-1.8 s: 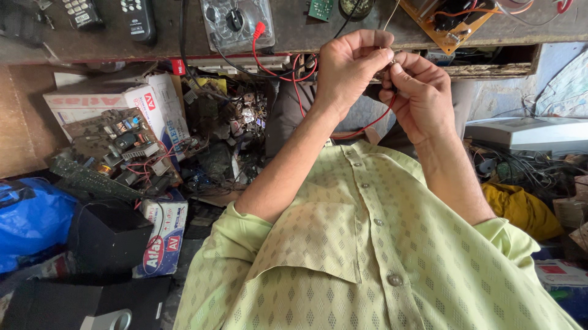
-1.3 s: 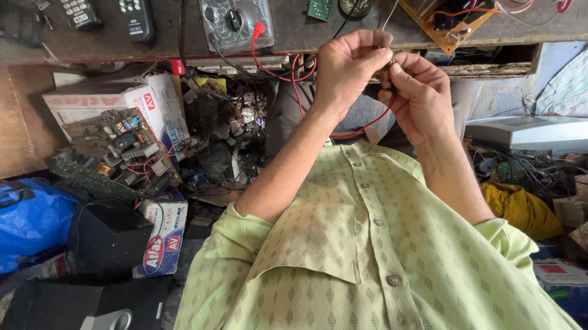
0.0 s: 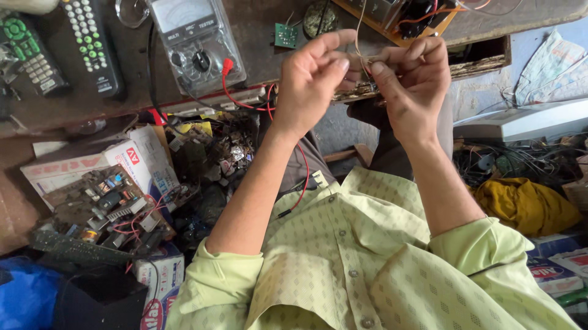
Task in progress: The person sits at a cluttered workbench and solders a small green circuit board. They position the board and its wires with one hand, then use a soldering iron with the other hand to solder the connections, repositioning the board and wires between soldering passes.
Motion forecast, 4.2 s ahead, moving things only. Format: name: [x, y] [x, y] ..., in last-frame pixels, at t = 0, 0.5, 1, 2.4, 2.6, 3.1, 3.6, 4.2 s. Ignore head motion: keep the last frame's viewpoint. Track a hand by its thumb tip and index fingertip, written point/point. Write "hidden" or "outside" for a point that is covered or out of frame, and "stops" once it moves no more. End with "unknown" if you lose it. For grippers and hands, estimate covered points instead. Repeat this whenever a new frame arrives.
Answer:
thin beige wire: [357, 35] [363, 16] [366, 21] [358, 14] [368, 21] [366, 18] [356, 7] [346, 9]
left hand: [347, 61]/[354, 36] [357, 59]/[370, 43] [348, 51]/[352, 41] [361, 46]/[361, 34] [355, 44]/[360, 34] [356, 42]/[357, 36] [377, 50]/[373, 41] [358, 54]/[355, 50]
right hand: [379, 69]/[412, 59] [383, 59]/[411, 46] [378, 51]/[411, 42] [375, 44]/[389, 61] [379, 55]/[394, 86] [384, 51]/[416, 75] [384, 50]/[419, 69] [387, 58]/[410, 80]

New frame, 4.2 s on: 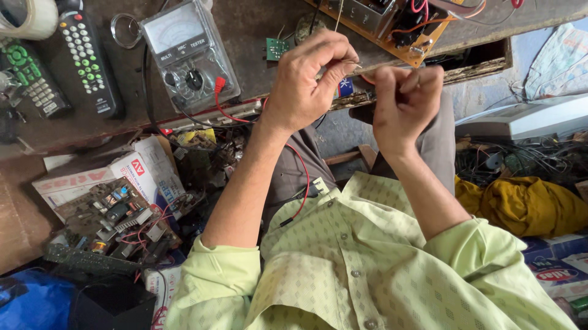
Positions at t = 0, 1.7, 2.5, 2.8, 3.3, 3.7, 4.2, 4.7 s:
yellow-handled soldering iron: hidden hidden hidden hidden [391, 125] [533, 209] [436, 155] [412, 145]
thin beige wire: [338, 18] hidden hidden [289, 6] [291, 7] [296, 9] [303, 12] [319, 15]
right hand: [384, 64]/[408, 85] outside [504, 164]/[504, 142] [349, 89]/[353, 83] [393, 121]/[383, 110] [544, 252]/[538, 228] [462, 206]/[450, 156] [411, 146]/[424, 138]

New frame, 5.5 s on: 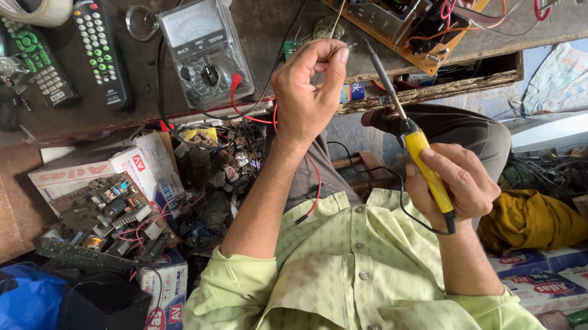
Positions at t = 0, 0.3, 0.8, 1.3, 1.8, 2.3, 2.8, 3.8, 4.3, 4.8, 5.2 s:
small green circuit board: [291, 49] [291, 49] [291, 49] [291, 49] [291, 49] [291, 49] [291, 49] [405, 101] [394, 91] [384, 85] [380, 79]
yellow-handled soldering iron: [419, 151] [412, 150] [427, 154] [487, 201] [380, 115] hidden hidden hidden hidden hidden hidden
thin beige wire: [337, 20] [339, 21] [338, 22] [309, 9] outside [292, 3] [309, 7] [351, 16] [373, 44] [368, 42] [358, 34]
left hand: [343, 53]/[341, 46] [345, 54]/[343, 47] [343, 53]/[342, 46] [313, 27]/[309, 40] [265, 31]/[264, 31] [276, 34]/[273, 30] [301, 13]/[301, 21] [355, 50]/[354, 46] [368, 68]/[365, 66] [366, 69]/[364, 64] [354, 70]/[355, 65]
right hand: [416, 157]/[427, 149] [411, 158]/[421, 150] [428, 163]/[444, 157] [511, 237]/[500, 213] [375, 115]/[382, 107] [340, 91]/[348, 80] [330, 95]/[338, 75] [389, 118]/[426, 79] [364, 104]/[443, 63] [370, 99]/[389, 76] [376, 95]/[380, 76]

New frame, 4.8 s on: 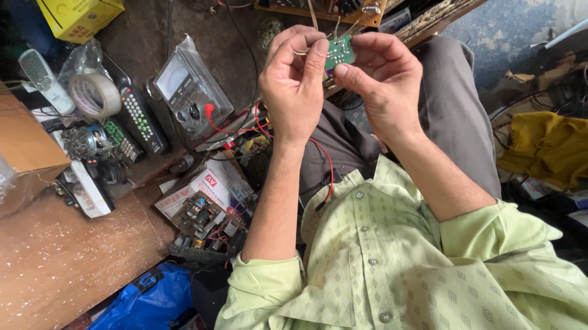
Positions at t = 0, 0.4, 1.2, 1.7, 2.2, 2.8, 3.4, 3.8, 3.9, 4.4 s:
small green circuit board: [339, 52] [340, 45] [332, 50] [327, 55] [325, 57] [325, 59] [322, 62] [329, 69] [329, 71] [312, 72]
thin beige wire: [312, 16] [295, 14] [298, 20] [292, 22] [291, 25] [292, 28] [283, 27] [277, 28] [282, 28] [285, 31]
left hand: [321, 43]/[321, 37] [307, 50]/[307, 44] [317, 59]/[311, 61] [312, 63]/[307, 63] [310, 68]/[304, 67] [306, 74]/[302, 73] [304, 63]/[301, 61] [294, 66]/[291, 61] [295, 67]/[293, 62] [298, 64]/[298, 62]
right hand: [342, 68]/[358, 34] [353, 59]/[355, 36] [345, 62]/[347, 41] [340, 65]/[340, 47] [341, 66]/[339, 50] [340, 68]/[341, 47] [338, 70]/[338, 53] [342, 66]/[339, 52] [336, 68]/[334, 55] [331, 67]/[310, 66]

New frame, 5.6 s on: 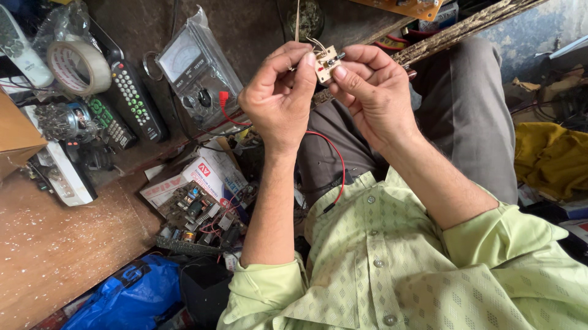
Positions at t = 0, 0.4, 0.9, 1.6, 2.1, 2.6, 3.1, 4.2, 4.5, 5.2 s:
small green circuit board: [327, 64] [325, 63] [325, 61] [350, 54] [345, 60] [341, 61] [341, 54] stops
thin beige wire: [298, 23] [301, 25] [303, 22] [309, 19] [314, 18] [315, 22] [317, 26] [302, 32] [311, 32] [312, 36]
left hand: [308, 58]/[304, 53] [301, 57]/[300, 52] [301, 58]/[301, 51] [320, 64]/[319, 55] [325, 71]/[322, 64] [327, 73]/[325, 69] [330, 69]/[327, 66] [311, 68]/[308, 60] [322, 70]/[318, 62] [324, 71]/[319, 66]
right hand: [344, 69]/[348, 52] [343, 70]/[346, 49] [331, 77]/[338, 38] [342, 76]/outside [339, 80]/outside [341, 82]/outside [348, 73]/[364, 39] [355, 66]/[360, 46] stops

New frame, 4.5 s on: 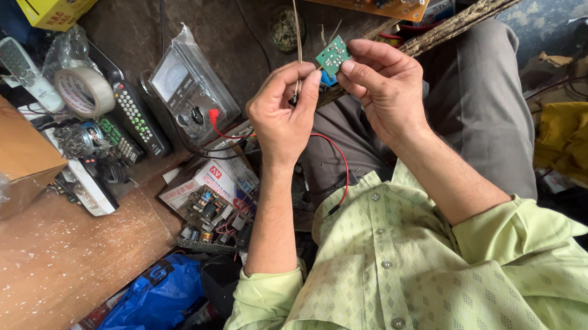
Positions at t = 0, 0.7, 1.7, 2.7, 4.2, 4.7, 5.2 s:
small green circuit board: [334, 56] [334, 55] [346, 49] [350, 44] [354, 40] [357, 38] [359, 38]
yellow-handled soldering iron: hidden hidden hidden hidden [524, 141] [445, 126] [451, 122]
thin beige wire: [299, 37] [300, 41] [334, 29] [337, 21] [343, 17] [347, 19] [348, 20]
left hand: [314, 75]/[309, 67] [315, 76]/[310, 71] [336, 67]/[330, 63] [337, 63]/[332, 63] [343, 59]/[336, 59] stops
right hand: [351, 64]/[353, 45] [351, 62]/[354, 46] [363, 55]/[389, 41] [389, 29]/[396, 14] [548, 161]/[551, 141] [463, 132]/[459, 122] [469, 130]/[464, 118]

